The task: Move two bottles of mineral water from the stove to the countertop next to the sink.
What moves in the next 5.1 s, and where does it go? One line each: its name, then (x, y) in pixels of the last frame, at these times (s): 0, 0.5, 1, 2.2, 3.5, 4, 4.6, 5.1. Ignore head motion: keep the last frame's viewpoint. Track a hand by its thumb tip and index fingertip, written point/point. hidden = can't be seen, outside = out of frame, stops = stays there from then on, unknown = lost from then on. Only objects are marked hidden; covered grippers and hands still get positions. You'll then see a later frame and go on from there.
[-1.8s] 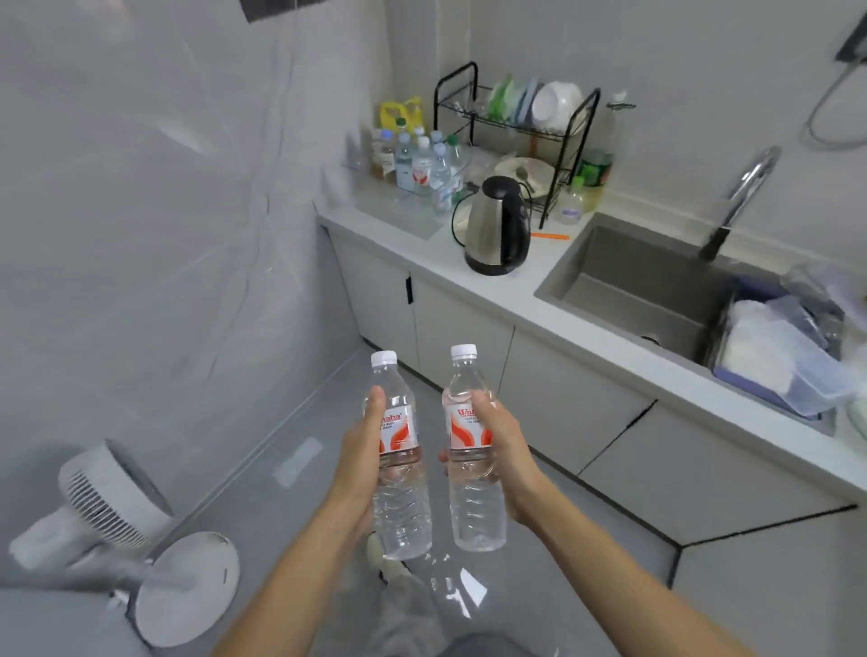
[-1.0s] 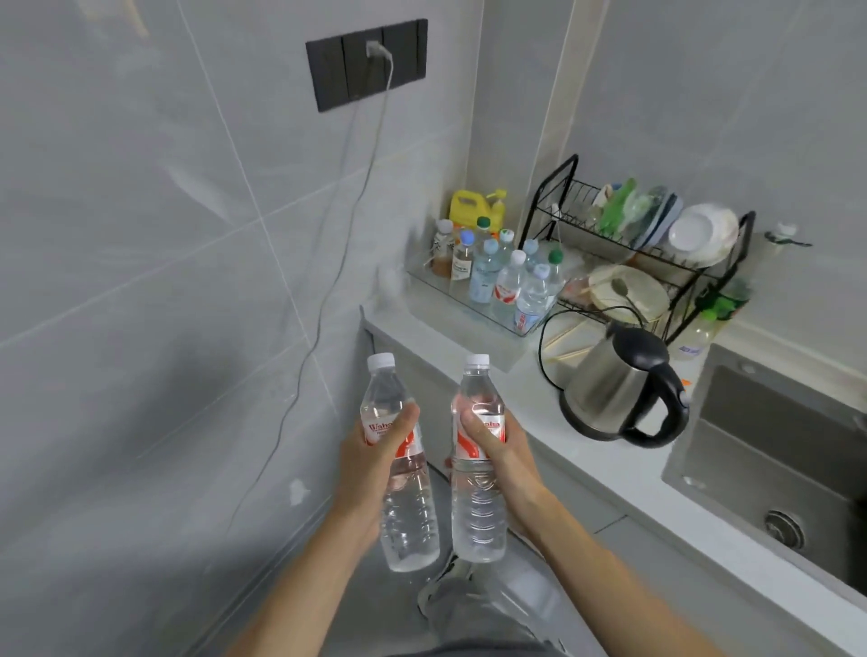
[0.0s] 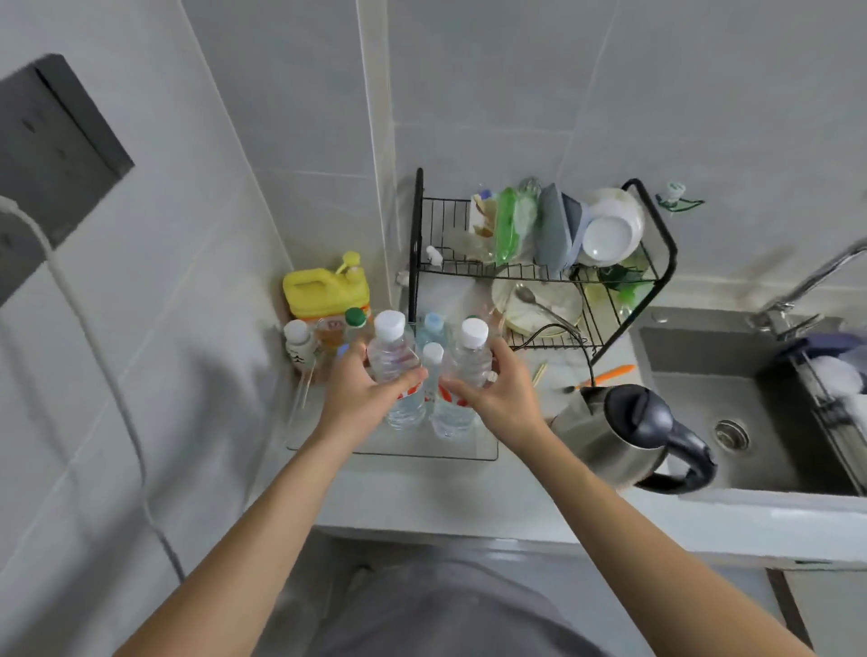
clear water bottle with red and white label: (397, 370) (409, 409) (406, 425) (392, 421) (400, 417) (404, 418) (432, 413) (431, 413)
clear water bottle with red and white label: (462, 381) (458, 417) (467, 431) (467, 417) (444, 416) (462, 417) (471, 416) (471, 415)
left hand: (422, 375)/(395, 353) (431, 430)/(409, 397) (425, 424)/(408, 407) (398, 415)/(407, 408) (409, 416)/(405, 399) (414, 414)/(406, 403) (435, 409)/(436, 399) (433, 409)/(438, 398)
right hand: (441, 382)/(465, 350) (438, 426)/(467, 395) (448, 430)/(466, 405) (454, 395)/(483, 391) (433, 404)/(446, 393) (448, 397)/(481, 394) (462, 409)/(476, 389) (461, 408)/(480, 390)

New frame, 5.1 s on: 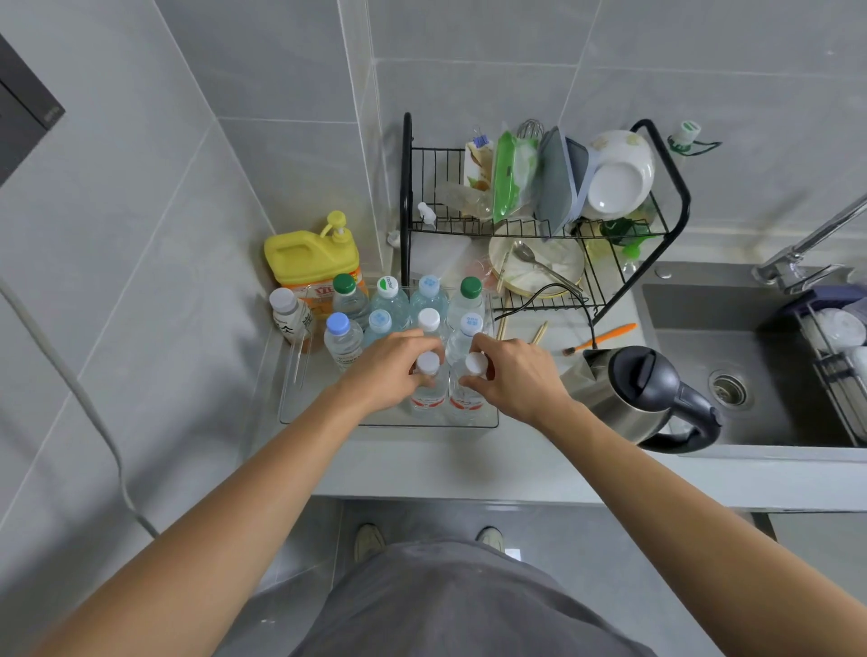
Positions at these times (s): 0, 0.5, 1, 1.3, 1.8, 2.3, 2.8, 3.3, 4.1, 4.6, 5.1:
left hand: (430, 378)/(435, 366) (442, 370)/(432, 334) (654, 413)/(672, 353) outside outside unknown
right hand: (460, 376)/(480, 356) (464, 371)/(487, 345) (730, 450)/(784, 416) outside outside unknown

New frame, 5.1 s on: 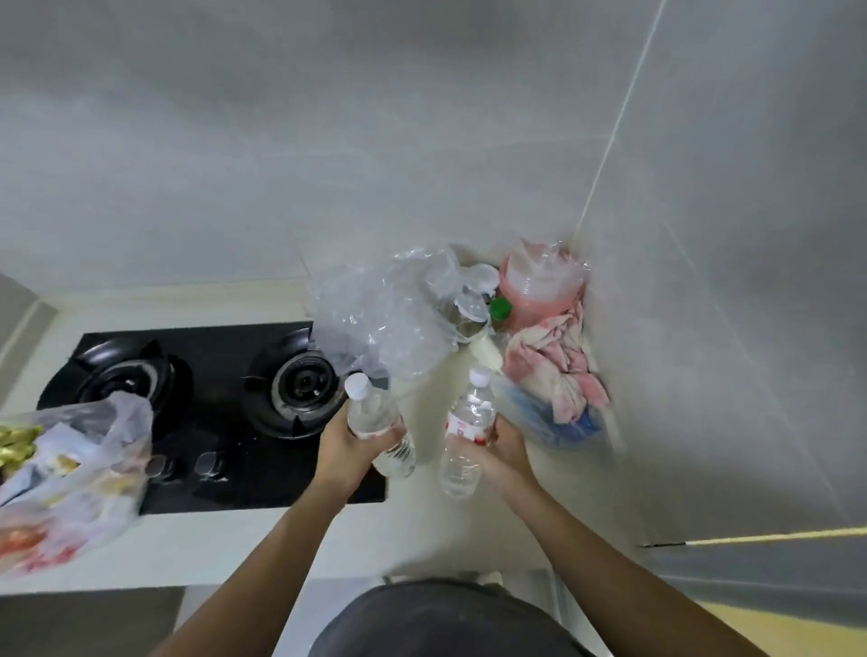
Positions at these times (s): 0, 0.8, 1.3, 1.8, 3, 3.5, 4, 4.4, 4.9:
clear water bottle with red and white label: (381, 427) outside hidden hidden hidden hidden hidden hidden hidden
clear water bottle with red and white label: (467, 433) outside outside hidden hidden hidden hidden hidden hidden
left hand: (404, 435)/(386, 412) outside unknown
right hand: (449, 446)/(460, 426) outside unknown

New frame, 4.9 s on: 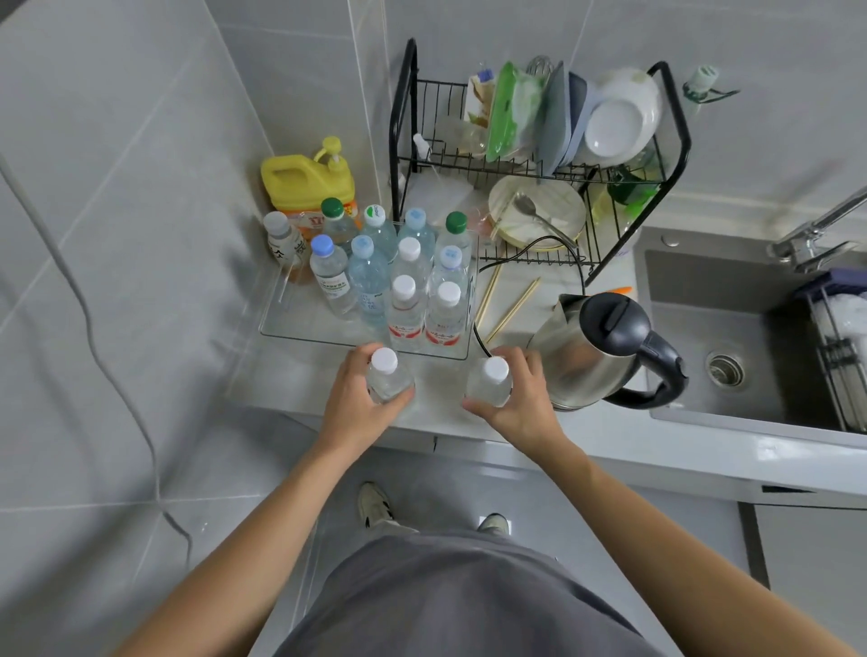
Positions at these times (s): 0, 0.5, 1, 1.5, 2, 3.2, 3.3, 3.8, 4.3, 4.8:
clear water bottle with red and white label: (387, 381) (392, 385) (391, 384) (345, 338) (275, 265) (318, 315) (318, 313) (317, 305) stops
clear water bottle with red and white label: (488, 387) (497, 388) (504, 379) (468, 332) (353, 250) (358, 314) (357, 312) (359, 306) stops
left hand: (413, 392)/(387, 354) (418, 401)/(389, 367) (407, 409)/(402, 361) (356, 325)/(349, 297) (289, 245)/(278, 221) (324, 334)/(329, 290) (326, 328)/(327, 287) (317, 302)/(318, 287) (316, 298)/(319, 280) (320, 299)/(320, 278)
right hand: (462, 404)/(490, 360) (492, 412)/(487, 361) (489, 394)/(504, 360) (468, 320)/(469, 281) (343, 227)/(351, 202) (363, 321)/(375, 296) (364, 312)/(372, 288) (358, 291)/(372, 270) stops

